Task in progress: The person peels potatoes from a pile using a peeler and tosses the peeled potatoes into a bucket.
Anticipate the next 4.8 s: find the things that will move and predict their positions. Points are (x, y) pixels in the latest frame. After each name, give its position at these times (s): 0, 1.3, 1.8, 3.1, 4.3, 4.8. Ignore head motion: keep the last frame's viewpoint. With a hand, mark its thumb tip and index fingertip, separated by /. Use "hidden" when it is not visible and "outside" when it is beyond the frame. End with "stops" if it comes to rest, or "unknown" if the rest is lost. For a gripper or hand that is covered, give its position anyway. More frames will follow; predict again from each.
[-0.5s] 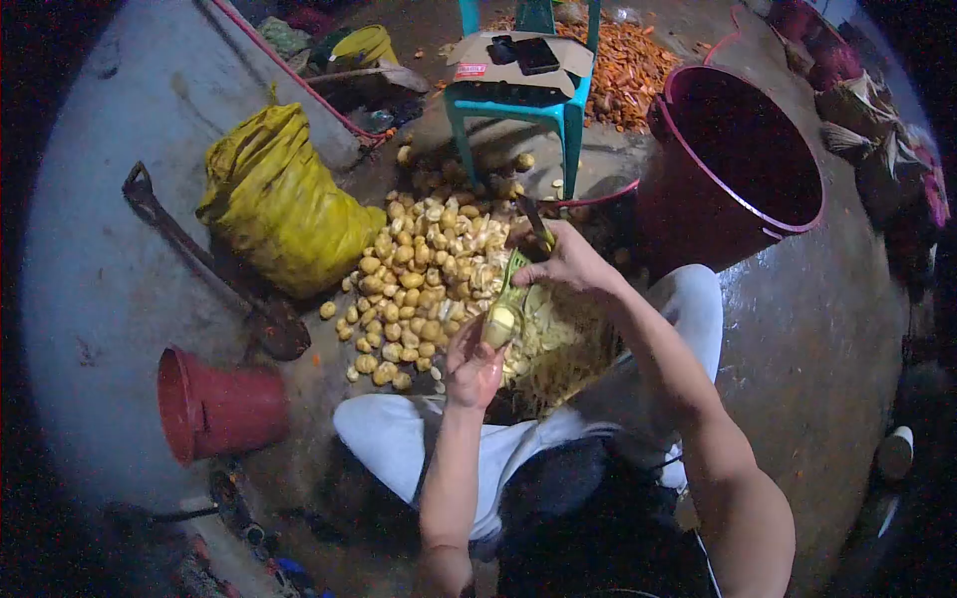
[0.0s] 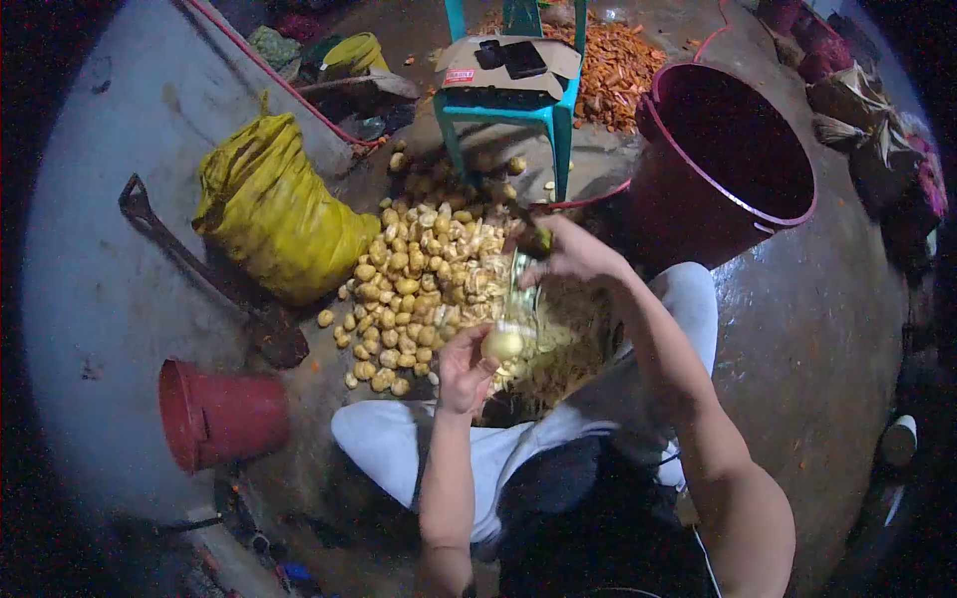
pale yellow potato: (502, 342) (464, 329) (481, 333) (479, 345) (457, 327) (458, 331)
green vegetable peeler: (520, 292) (508, 286) (502, 285) (505, 282) (505, 262) (501, 279)
knife with yellow-green handle: (535, 229) (531, 225) (524, 236) (527, 226) (547, 210) (536, 218)
left hand: (494, 360)/(492, 328) (462, 345)/(451, 315) (471, 353)/(467, 320) (486, 366)/(474, 323) (437, 352)/(458, 311) (456, 345)/(452, 316)
right hand: (522, 287)/(511, 251) (507, 281)/(509, 248) (501, 289)/(502, 251) (504, 257)/(511, 241) (517, 238)/(517, 221) (505, 254)/(511, 235)

